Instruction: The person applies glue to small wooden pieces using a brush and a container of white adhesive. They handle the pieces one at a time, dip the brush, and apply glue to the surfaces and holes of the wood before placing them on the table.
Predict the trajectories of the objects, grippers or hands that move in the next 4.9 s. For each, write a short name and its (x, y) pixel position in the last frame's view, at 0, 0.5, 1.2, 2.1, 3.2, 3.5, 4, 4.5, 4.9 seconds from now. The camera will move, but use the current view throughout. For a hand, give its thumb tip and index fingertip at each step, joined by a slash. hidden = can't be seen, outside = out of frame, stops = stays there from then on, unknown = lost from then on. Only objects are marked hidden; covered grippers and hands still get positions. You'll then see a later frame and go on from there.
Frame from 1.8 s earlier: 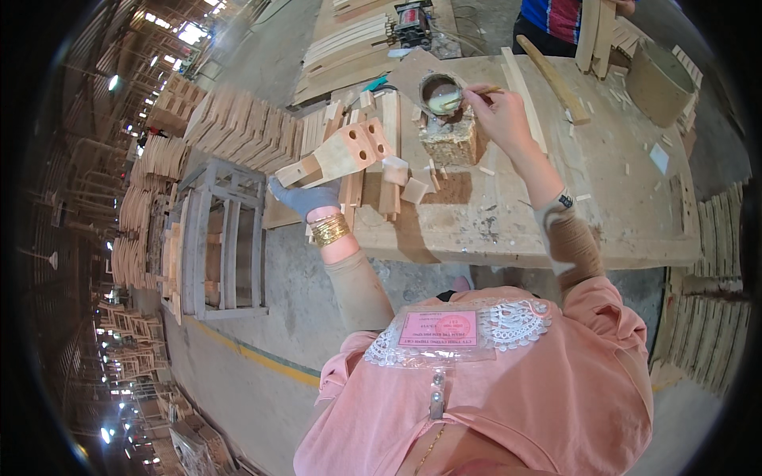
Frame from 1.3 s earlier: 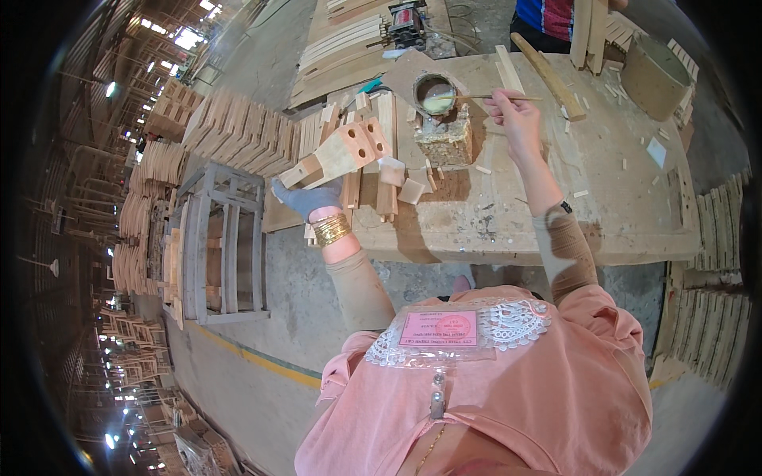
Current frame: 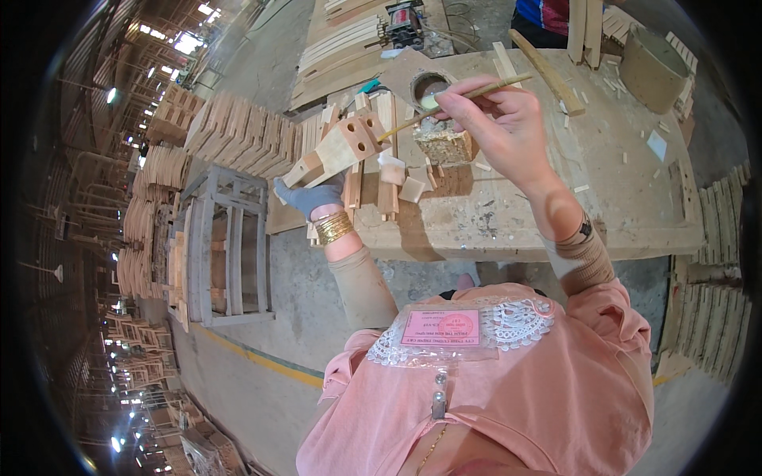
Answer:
long thin glue brush: (456, 105) (458, 105) (501, 100) (464, 157) (469, 168) (469, 160) (491, 175) (524, 119) (517, 125)
pair of drilled wooden rails: (336, 151) (332, 149) (323, 169) (330, 162) (332, 161) (334, 160) (327, 166) (317, 162) (319, 152)
left hand: (274, 178)/(296, 158) (270, 177)/(293, 156) (279, 179)/(289, 155) (275, 176)/(289, 149) (272, 176)/(288, 152) (276, 173)/(292, 149) (277, 172)/(290, 150) (308, 153)/(303, 137) (290, 153)/(295, 131)
right hand: (447, 100)/(441, 101) (450, 98)/(448, 100) (534, 91)/(522, 84) (458, 161)/(459, 150) (459, 172)/(458, 161) (461, 167)/(458, 154) (520, 188)/(507, 183) (578, 128)/(565, 114) (566, 137)/(555, 122)

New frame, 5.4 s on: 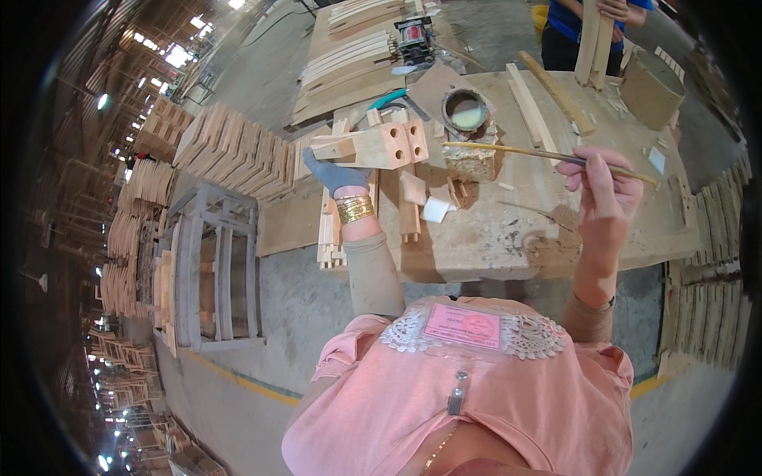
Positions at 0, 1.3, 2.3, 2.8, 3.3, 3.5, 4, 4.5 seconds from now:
long thin glue brush: (550, 155) (733, 216) (720, 188) (708, 167) (662, 124) (656, 126) (639, 133) (630, 123)
pair of drilled wooden rails: (367, 146) (546, 119) (503, 115) stops
pale curved wooden rails: (531, 112) (531, 112) (527, 121) (556, 104) stops
left hand: (303, 150)/(325, 127) (535, 74)/(533, 76) (540, 125)/(522, 105) (579, 109)/(560, 89) (388, 176)/(371, 175) (360, 174)/(337, 171) (348, 157)/(330, 150) (382, 161)/(356, 149)
right hand: (592, 157)/(578, 149) (741, 246)/(738, 232) (731, 205)/(727, 199) (724, 184)/(719, 178) (674, 132)/(664, 123) (647, 132)/(636, 126) (651, 157)/(642, 147) (645, 146)/(635, 135)

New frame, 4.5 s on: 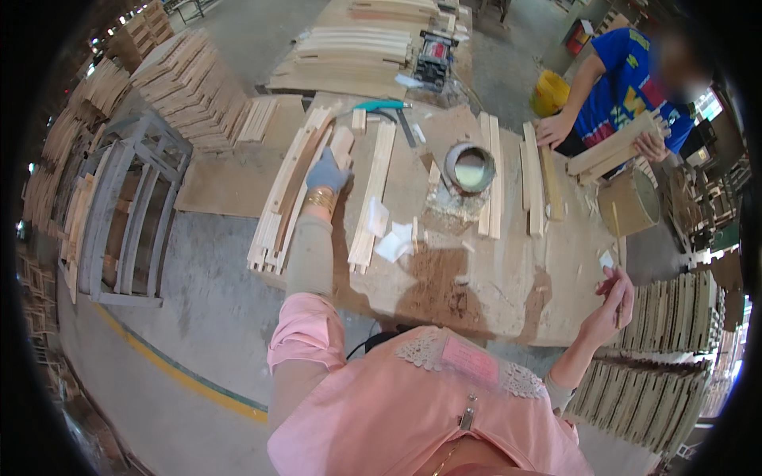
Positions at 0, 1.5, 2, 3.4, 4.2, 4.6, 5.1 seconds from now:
long thin glue brush: (619, 256) (582, 239) (615, 254) hidden (511, 254) (516, 248) (494, 258)
curved wooden rails with side holes: (332, 176) (535, 207) (566, 231) (557, 261) (417, 266) (365, 228) (363, 185)
pale wooden rail with tenon ends: (373, 196) (373, 196) (377, 182) (323, 188) stops
small white square sheet: (376, 217) (376, 217) hidden (372, 200) (384, 221) stops
left hand: (348, 169)/(325, 144) (445, 159)/(422, 135) (385, 180)/(378, 177) (383, 216)/(372, 202) (385, 250)/(384, 241) (359, 205)/(343, 193) (377, 211)/(376, 195)
right hand: (623, 280)/(618, 266) (519, 268)/(585, 232) (565, 268)/(616, 247) (544, 297)/(586, 279) (486, 299)/(514, 243) (496, 304)/(511, 263) (473, 309)/(491, 279)

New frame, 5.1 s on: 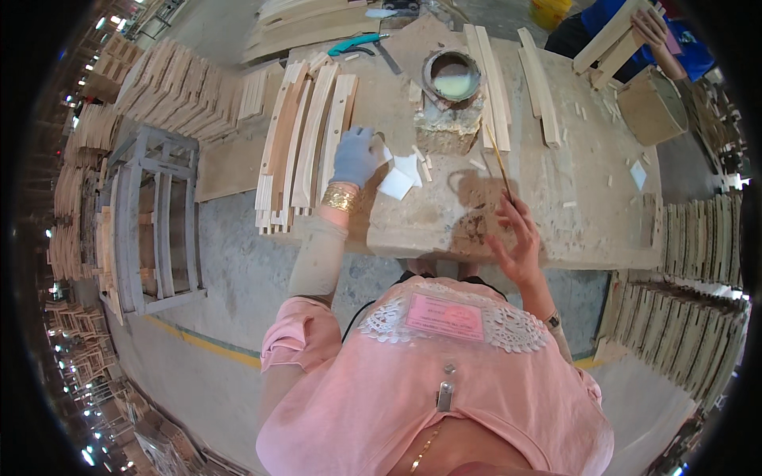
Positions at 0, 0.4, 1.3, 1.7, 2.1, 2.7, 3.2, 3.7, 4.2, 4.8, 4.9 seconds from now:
long thin glue brush: (502, 173) (504, 173) (501, 175) (499, 160) (473, 151) hidden hidden hidden hidden hidden hidden
small white square sheet: (380, 152) (382, 173) (394, 40) hidden hidden hidden hidden hidden hidden hidden hidden
small white square sheets: (400, 177) (397, 180) (390, 45) (391, 47) (393, 49) (394, 52) (394, 52) hidden hidden hidden hidden
left hand: (373, 146)/(368, 130) (379, 167)/(379, 160) (389, 39)/(379, 34) (343, 75)/(339, 66) (293, 249)/(285, 241) (313, 329)/(301, 324) (224, 355)/(215, 350) (216, 319)/(216, 317) (184, 261)/(186, 260) (175, 182)/(177, 181) (183, 186)/(186, 184)
right hand: (489, 234)/(503, 197) (489, 225)/(501, 192) (512, 220)/(515, 206) (502, 184)/(506, 179) (474, 176)/(478, 170) (369, 221)/(358, 211) (278, 304)/(270, 295) (242, 265)/(246, 261) (245, 210)/(252, 210) (238, 192)/(245, 197) (240, 188)/(247, 193)

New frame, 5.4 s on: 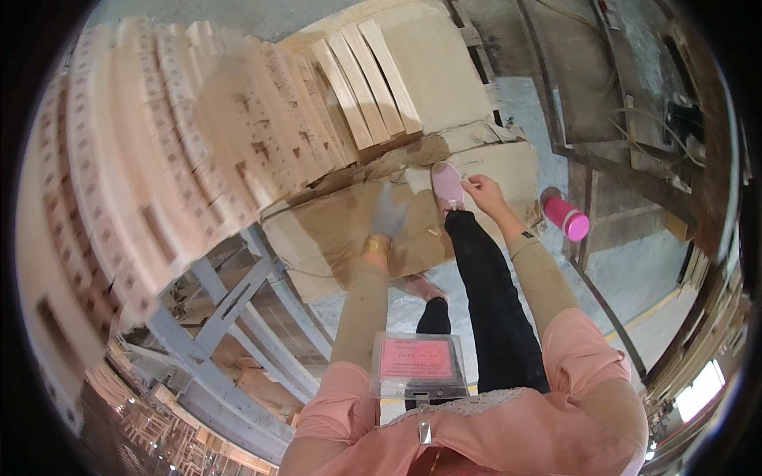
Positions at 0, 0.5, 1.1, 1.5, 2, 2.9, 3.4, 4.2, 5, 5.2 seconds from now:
stack of curved wooden slats: (364, 86) (361, 91) (388, 104) (398, 134) (400, 138) (406, 172) (430, 310) (594, 466) (644, 431) (647, 432)
pair of curved slats with end holes: (391, 75) (385, 78) (409, 89) (422, 116) (426, 122) (441, 159) (493, 338) (610, 472) (633, 456) (636, 456)
left hand: (406, 204)/(383, 183) (357, 125)/(347, 133) (388, 151)/(386, 154) (386, 180)/(393, 180) (374, 183)/(376, 180) (358, 294)/(359, 289) (374, 324)/(375, 307) unknown
right hand: (459, 183)/(467, 179) (394, 103)/(405, 104) (424, 121)/(431, 121) (440, 152)/(449, 147) (427, 138)/(426, 143) (445, 185)/(441, 173) (481, 384)/(470, 341) (584, 467)/(593, 440) (613, 452)/(622, 432) (621, 448)/(628, 429)

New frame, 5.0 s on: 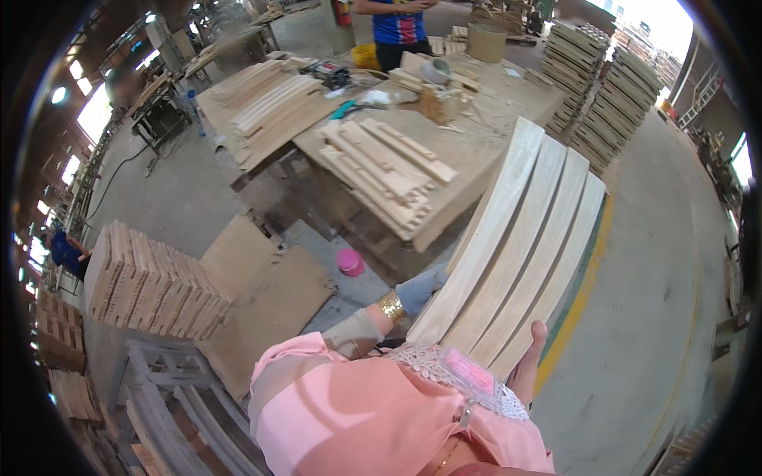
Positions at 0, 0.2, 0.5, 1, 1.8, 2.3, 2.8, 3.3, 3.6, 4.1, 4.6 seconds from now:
stack of curved wooden slats: (514, 244) (582, 244) (596, 202) (556, 114) (521, 95) (521, 90) (516, 94) stops
pair of curved slats with end holes: (557, 271) (615, 272) (624, 222) (580, 116) (531, 92) (528, 88) (535, 71) (529, 72) (527, 86) (480, 88) (474, 98)
left hand: (472, 288)/(486, 276) (536, 272)/(545, 262) (565, 224)/(569, 224) (547, 130)/(548, 132) (517, 106)/(519, 111) (512, 106)/(513, 112) (514, 99)/(503, 103) (525, 62)/(507, 68) (534, 78)/(511, 81) (490, 89)/(464, 81) (489, 105)/(458, 98)
right hand: (538, 326)/(520, 300) (600, 309)/(578, 291) (620, 250)/(597, 239) (591, 130)/(573, 134) (538, 95)/(530, 100) (538, 84)/(532, 92) (549, 76)/(536, 78) (560, 89)/(534, 85) (552, 107)/(525, 89) (480, 120)/(469, 121) (484, 96)/(463, 81)

